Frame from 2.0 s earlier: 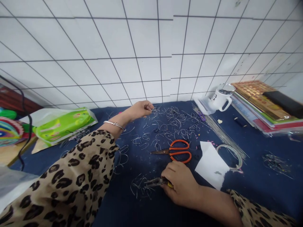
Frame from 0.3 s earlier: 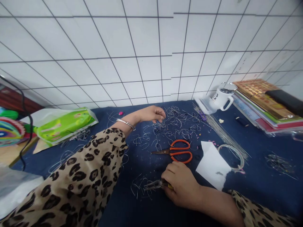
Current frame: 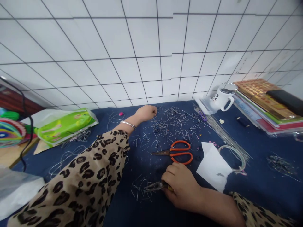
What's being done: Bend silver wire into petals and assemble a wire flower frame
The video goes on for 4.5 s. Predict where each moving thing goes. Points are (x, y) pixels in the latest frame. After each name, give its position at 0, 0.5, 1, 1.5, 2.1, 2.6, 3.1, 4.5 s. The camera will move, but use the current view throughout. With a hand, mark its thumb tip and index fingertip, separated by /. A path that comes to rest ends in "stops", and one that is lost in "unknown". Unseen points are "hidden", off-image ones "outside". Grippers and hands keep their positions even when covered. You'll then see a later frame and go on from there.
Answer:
yellow-handled pliers: (159, 185) (159, 186) (164, 180) (180, 158) (181, 168) (175, 167) (174, 171) (172, 170)
small silver wire piece: hidden hidden (154, 120) (171, 156) (168, 171) (164, 171) (164, 178) (163, 177)
left hand: (155, 116)/(157, 117) (152, 119)/(150, 119) (153, 119)/(155, 120) (170, 156)/(174, 156) (166, 176)/(166, 172) (163, 175)/(161, 174) (163, 176)/(162, 176) (162, 176)/(162, 177)
right hand: (165, 188)/(166, 186) (165, 187)/(166, 185) (166, 183)/(165, 180) (175, 162)/(176, 162) (173, 172)/(174, 172) (170, 173)/(171, 172) (165, 181)/(168, 181) (166, 179)/(167, 180)

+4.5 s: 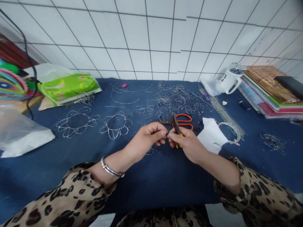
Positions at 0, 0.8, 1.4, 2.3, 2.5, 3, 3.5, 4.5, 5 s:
yellow-handled pliers: (177, 127) (175, 129) (176, 131) (175, 131) (175, 132) (176, 133) (175, 133) (190, 119) (191, 117)
small silver wire piece: (168, 133) (169, 134) (159, 112) hidden hidden hidden hidden hidden hidden
small bent silver wire piece: hidden hidden hidden hidden hidden hidden (168, 89) (172, 105) (178, 108)
left hand: (167, 132)/(167, 134) (168, 134)/(167, 134) (158, 112)/(157, 112) (160, 91)/(160, 92) (164, 94)/(164, 94) (167, 95)/(166, 96) (167, 88)/(167, 88) (172, 109)/(171, 111) (177, 108)/(176, 111)
right hand: (171, 133)/(171, 136) (169, 136)/(168, 137) (168, 137)/(169, 139) (168, 136)/(167, 140) (169, 136)/(167, 141) (169, 137)/(167, 141) (169, 137)/(167, 141) (182, 120)/(181, 121) (183, 119)/(183, 124)

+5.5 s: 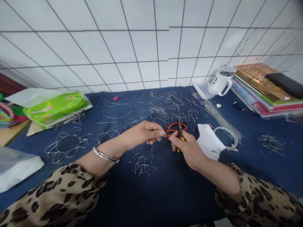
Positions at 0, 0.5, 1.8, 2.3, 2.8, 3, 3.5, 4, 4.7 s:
yellow-handled pliers: (180, 131) (166, 142) (146, 149) (151, 149) (147, 161) (149, 156) (149, 153) (146, 157) (137, 166)
small bent silver wire piece: (167, 136) (153, 151) (136, 160) (137, 157) (138, 163) (137, 161) (136, 160) (136, 162) (125, 151)
left hand: (165, 133)/(166, 136) (151, 155)/(150, 155) (135, 159)/(135, 161) (135, 159)/(136, 158) (138, 163)/(141, 164) (135, 160)/(139, 161) (134, 157)/(136, 159) (134, 160)/(133, 165) (120, 150)/(121, 152)
right hand: (171, 136)/(173, 139) (158, 150)/(161, 151) (139, 158)/(142, 158) (140, 159)/(144, 159) (139, 166)/(142, 167) (140, 164)/(143, 164) (141, 162)/(143, 163) (139, 167)/(143, 169) (133, 171)/(136, 183)

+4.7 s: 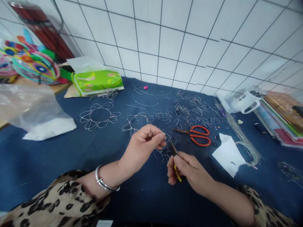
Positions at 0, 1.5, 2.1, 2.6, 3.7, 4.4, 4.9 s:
left hand: (164, 134)/(163, 137) (168, 141)/(168, 142) (166, 140)/(169, 138) (165, 139)/(165, 140) (168, 141)/(167, 143) stops

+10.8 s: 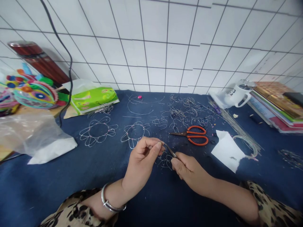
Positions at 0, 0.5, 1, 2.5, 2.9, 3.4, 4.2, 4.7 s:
small bent silver wire piece: (163, 143) (165, 144) (165, 145) (163, 151) (162, 149) (163, 144) stops
left hand: (160, 145)/(161, 145) (161, 146)/(161, 148) (162, 147)/(162, 149) (160, 150)/(160, 153) (160, 145)/(158, 150) (160, 143)/(159, 147) (161, 144)/(160, 148) (162, 144)/(162, 148)
right hand: (172, 158)/(175, 169) (172, 158)/(175, 170) (171, 159)/(175, 170) (175, 161)/(181, 162) (176, 159)/(182, 159) (172, 159)/(178, 170) (172, 158)/(180, 166) (173, 159)/(182, 167)

